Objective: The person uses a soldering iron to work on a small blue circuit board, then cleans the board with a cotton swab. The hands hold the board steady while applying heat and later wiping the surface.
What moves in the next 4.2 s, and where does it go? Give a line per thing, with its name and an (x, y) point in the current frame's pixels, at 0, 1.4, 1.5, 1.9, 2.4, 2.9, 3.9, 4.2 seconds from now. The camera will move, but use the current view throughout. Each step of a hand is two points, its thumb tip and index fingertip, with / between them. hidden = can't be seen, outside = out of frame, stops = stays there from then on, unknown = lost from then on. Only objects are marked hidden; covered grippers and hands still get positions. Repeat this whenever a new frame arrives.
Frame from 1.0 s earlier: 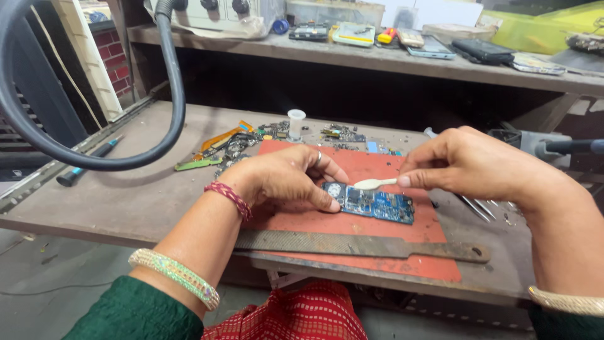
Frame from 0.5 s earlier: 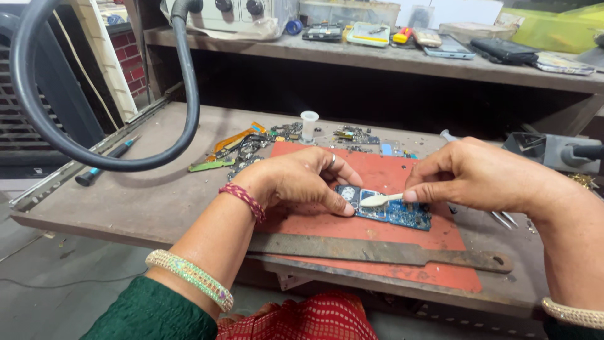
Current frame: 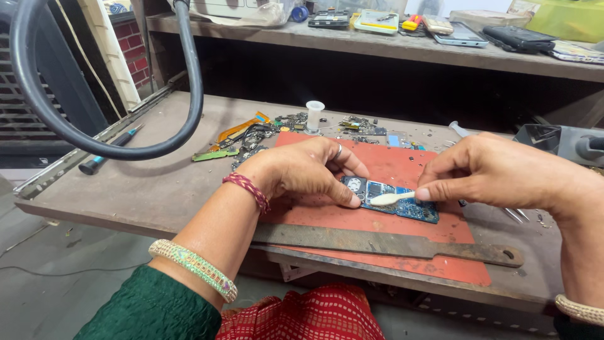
small white cleaning brush: (402, 196) (401, 198) (406, 197) (404, 195) (408, 195) (405, 196) (416, 185) (421, 195)
right hand: (416, 196)/(421, 197) (414, 201)/(418, 201) (417, 199)/(429, 202) (415, 197)/(424, 197) (425, 197)/(433, 199) (423, 201)/(432, 205) (438, 187)/(440, 191) (439, 200)/(451, 205)

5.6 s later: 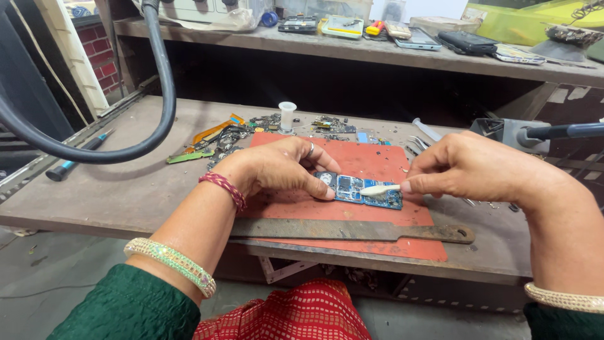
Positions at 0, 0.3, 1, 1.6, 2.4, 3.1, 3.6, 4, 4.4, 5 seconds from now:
left hand: (329, 198)/(338, 179) (330, 198)/(337, 178) (351, 207)/(351, 178) stops
right hand: (403, 189)/(411, 190) (411, 187)/(416, 188) (402, 182)/(411, 188) (414, 177)/(415, 182) (411, 178)/(415, 181) (418, 180)/(420, 183) (402, 183)/(406, 181) (404, 190)/(411, 194) (407, 194)/(413, 196) (403, 197)/(410, 198)

